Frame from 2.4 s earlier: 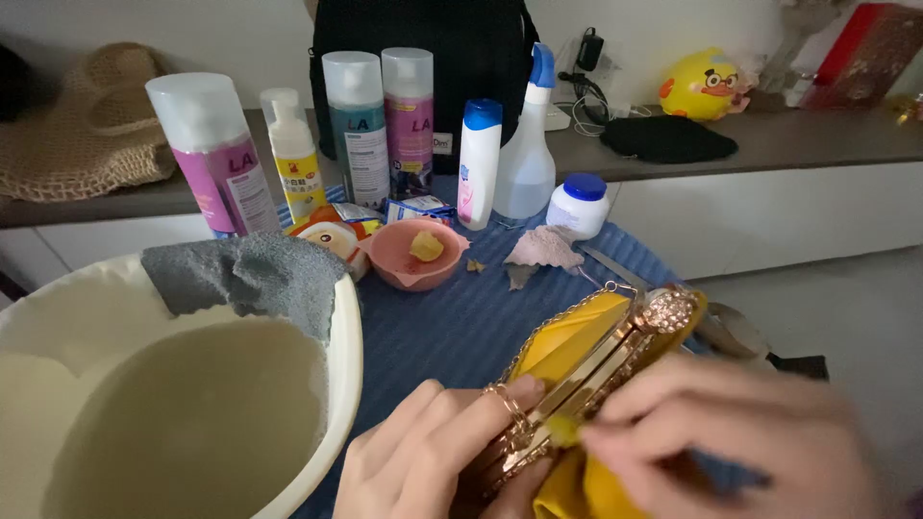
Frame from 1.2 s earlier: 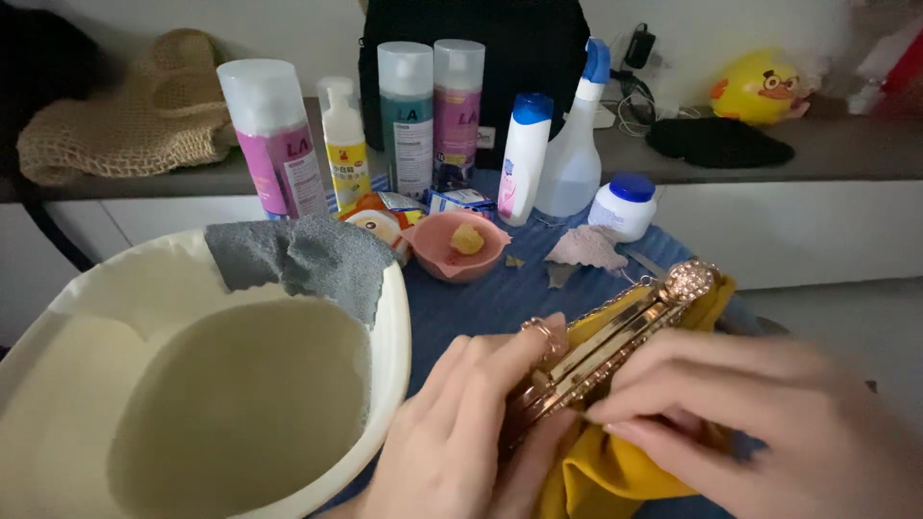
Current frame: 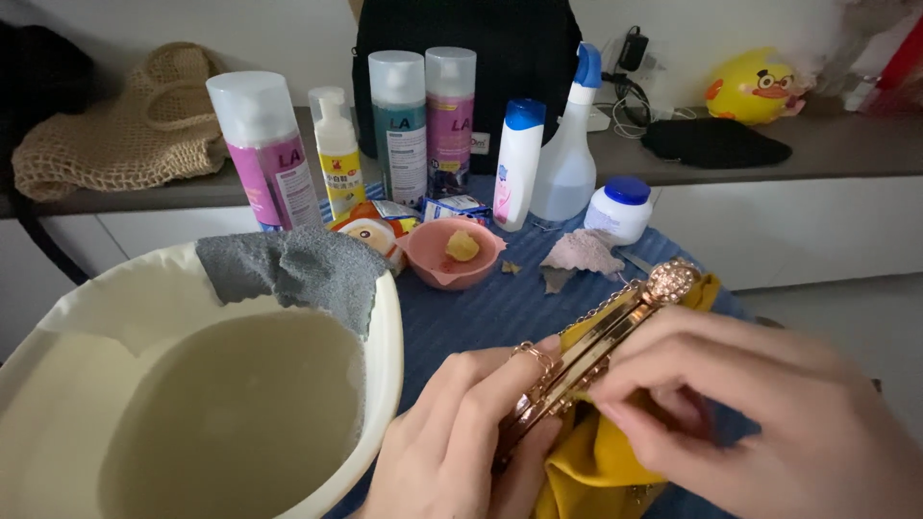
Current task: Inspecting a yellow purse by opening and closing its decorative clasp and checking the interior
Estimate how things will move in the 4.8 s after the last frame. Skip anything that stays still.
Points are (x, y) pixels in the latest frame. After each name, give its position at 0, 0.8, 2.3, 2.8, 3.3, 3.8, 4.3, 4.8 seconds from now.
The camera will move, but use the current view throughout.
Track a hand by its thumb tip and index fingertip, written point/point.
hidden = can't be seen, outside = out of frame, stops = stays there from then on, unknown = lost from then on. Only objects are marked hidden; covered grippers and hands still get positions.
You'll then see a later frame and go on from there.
yellow purse with jeweled clasp: (603, 407) (581, 388) (554, 392) (544, 386) (559, 386) (560, 385) (562, 386) (574, 382)
small yellow cleaning scrap: (581, 395) (565, 386) hidden hidden hidden hidden hidden hidden
left hand: (550, 409)/(544, 349) (533, 390)/(522, 315) (573, 437)/(488, 285) (569, 433)/(473, 264) (575, 426)/(470, 271) stops
right hand: (608, 398)/(611, 416) (596, 399)/(582, 412) (581, 379)/(578, 386) (561, 398)/(553, 389) (586, 372)/(599, 392) (603, 357)/(606, 383) (602, 364)/(597, 367) (603, 359)/(599, 365)

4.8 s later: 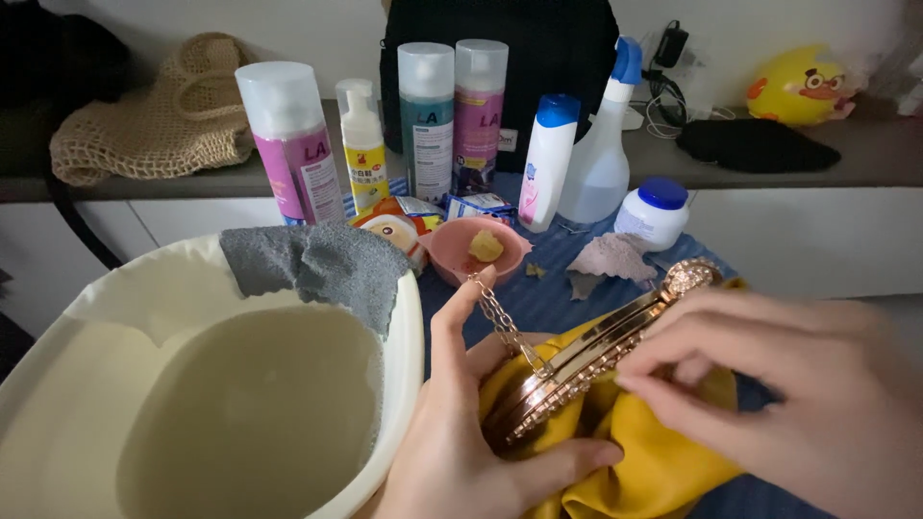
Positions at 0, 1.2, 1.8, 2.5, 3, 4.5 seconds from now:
small yellow cleaning scrap: hidden hidden (651, 363) (642, 364) (635, 364) (659, 338)
left hand: (610, 450)/(503, 271) (610, 447)/(492, 277) (610, 454)/(495, 273) (615, 454)/(500, 273) (614, 458)/(496, 270) (505, 341)/(477, 280)
right hand: (639, 379)/(634, 385) (668, 361)/(665, 376) (670, 372)/(663, 370) (664, 384)/(647, 380) (669, 381)/(662, 377) (679, 349)/(691, 365)

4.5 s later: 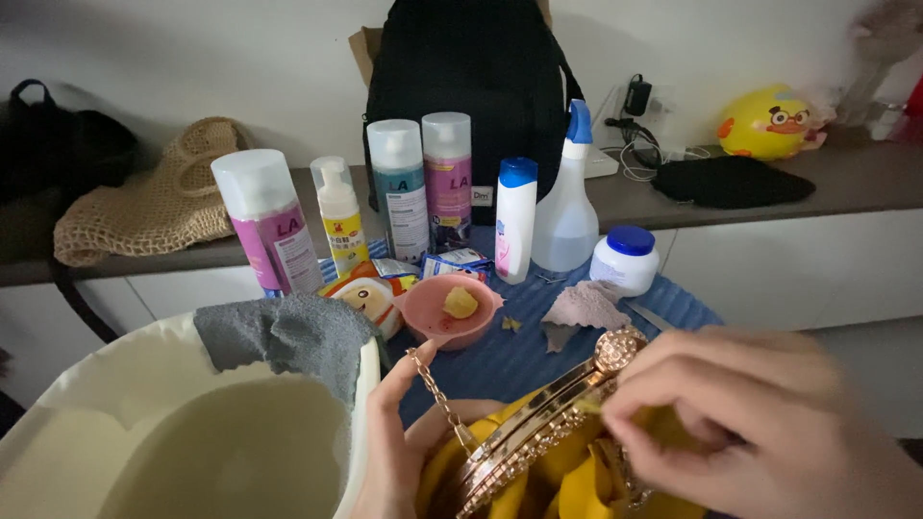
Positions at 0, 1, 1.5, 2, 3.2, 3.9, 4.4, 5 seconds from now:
yellow purse with jeweled clasp: (560, 464) (567, 459) (597, 467) (618, 484) (601, 485) (614, 499) (621, 495) (598, 480)
small yellow cleaning scrap: (590, 407) hidden hidden hidden (624, 468) (630, 441) (634, 417) (591, 438)
left hand: (449, 413)/(432, 347) (543, 517)/(447, 357) (596, 477)/(576, 418) (587, 465)/(561, 435) (623, 509)/(502, 459) (578, 466)/(491, 395) (586, 487)/(623, 440) outside/(578, 407)
right hand: (610, 417)/(621, 434) (611, 441)/(602, 407) (660, 403)/(606, 377) (713, 422)/(679, 427) (635, 444)/(617, 441) (647, 439)/(630, 430) (665, 405)/(639, 412) (624, 445)/(612, 435)

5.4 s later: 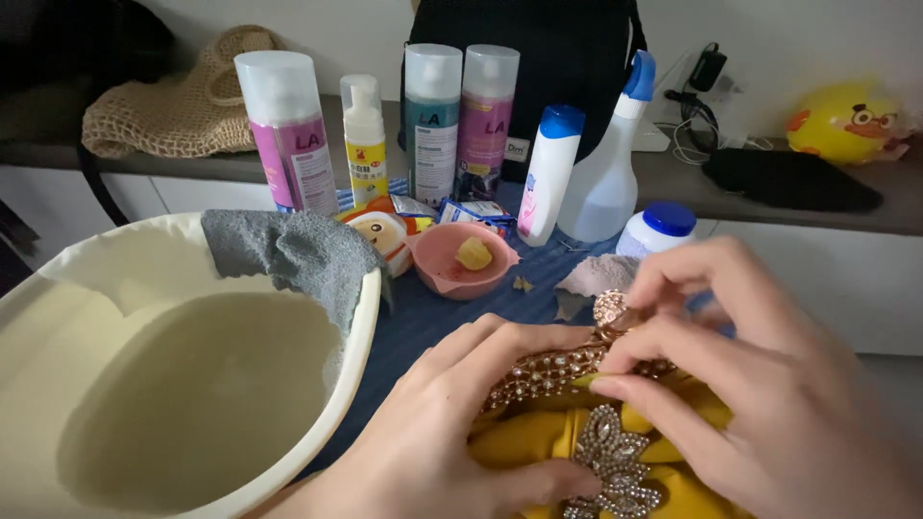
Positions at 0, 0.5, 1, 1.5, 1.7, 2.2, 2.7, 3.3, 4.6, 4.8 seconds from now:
yellow purse with jeweled clasp: (591, 430) (579, 416) (577, 416) (578, 415) (578, 413) (585, 413) (585, 414) (584, 411) (592, 425) (589, 424)
small yellow cleaning scrap: (584, 382) (572, 361) (579, 372) (593, 358) (600, 369) (596, 368) (605, 355) (598, 379) (736, 497) (662, 384)
left hand: (588, 488)/(589, 341) (581, 469)/(576, 334) (582, 468)/(575, 331) (580, 467)/(572, 330) (578, 463)/(577, 334) (581, 467)/(578, 349) (581, 466)/(577, 352) (583, 466)/(579, 350) outside/(669, 461) (592, 467)/(658, 459)
right hand: (606, 379)/(621, 371) (591, 367)/(607, 365) (603, 382)/(616, 383) (606, 372)/(624, 362) (626, 371)/(627, 375) (615, 383)/(633, 379) (626, 364)/(641, 359) (621, 384)/(628, 389) (729, 509)/(709, 478) (687, 393)/(687, 394)

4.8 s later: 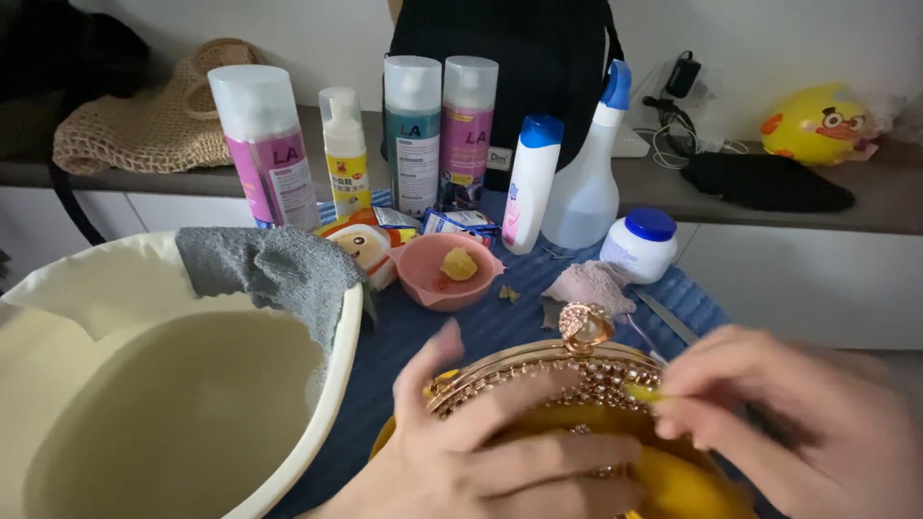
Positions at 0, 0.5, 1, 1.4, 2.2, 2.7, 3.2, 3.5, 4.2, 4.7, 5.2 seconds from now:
yellow purse with jeweled clasp: (570, 440) (560, 425) (558, 422) (558, 426) (556, 428) (556, 425) (557, 428) (558, 426) stops
small yellow cleaning scrap: (643, 394) (606, 384) (601, 386) (599, 384) (597, 406) (603, 394) (625, 385) (621, 385) (620, 369) (601, 368) (624, 369)
left hand: (573, 484)/(639, 474) (562, 487)/(618, 454) (561, 484)/(611, 462) (559, 485)/(602, 475) (567, 486)/(604, 481) (562, 488)/(607, 483) (543, 473)/(565, 479) (541, 470)/(554, 462) (575, 501)/(612, 495) (568, 487)/(611, 489) (556, 479)/(587, 485)
right hand: (667, 402)/(667, 403) (622, 397)/(608, 394) (638, 394)/(612, 377) (619, 399)/(608, 388) (621, 405)/(608, 399) (623, 397)/(617, 397) (641, 406)/(632, 404) (641, 390)/(643, 387) (636, 381)/(638, 381) (627, 381)/(620, 377) (638, 381)/(636, 385)

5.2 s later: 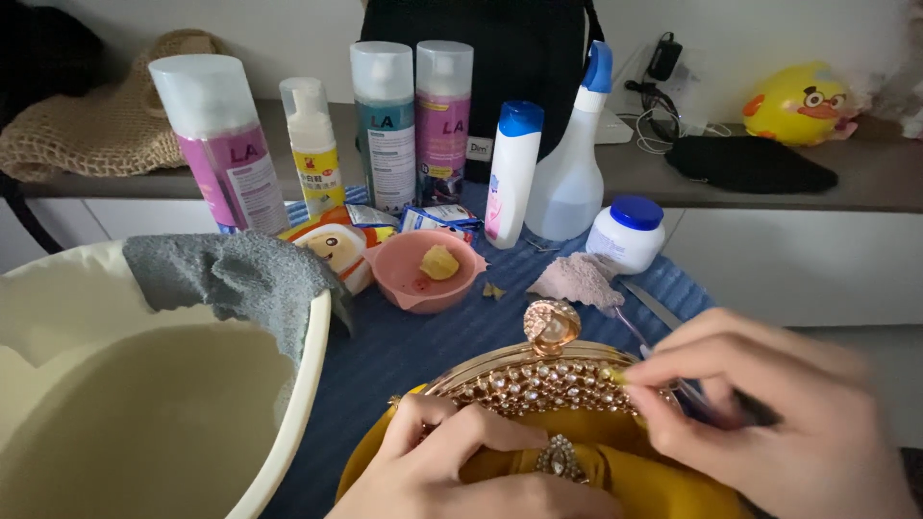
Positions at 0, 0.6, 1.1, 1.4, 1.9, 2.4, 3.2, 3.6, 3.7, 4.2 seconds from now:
yellow purse with jeweled clasp: (545, 437) (546, 437) (547, 434) (544, 435) (541, 433) (542, 435) (530, 432) stops
small yellow cleaning scrap: (613, 375) (618, 381) (610, 387) (611, 394) (580, 406) (604, 406) (634, 398) (593, 376) (601, 373) (591, 374)
left hand: (544, 506)/(577, 506) (532, 502)/(556, 480) outside (541, 507)/(564, 494) (530, 492)/(551, 490) (547, 502)/(593, 503) (558, 509)/(590, 492) (537, 474)/(600, 497) (532, 477)/(596, 493) (545, 488)/(592, 496)
right hand: (628, 387)/(627, 392) (629, 400)/(626, 403) (632, 404)/(626, 405) (625, 409)/(622, 407) (606, 420)/(602, 406) (621, 420)/(619, 413) (653, 401)/(656, 412) (632, 397)/(607, 380) (635, 389)/(625, 389) (624, 401)/(610, 387)

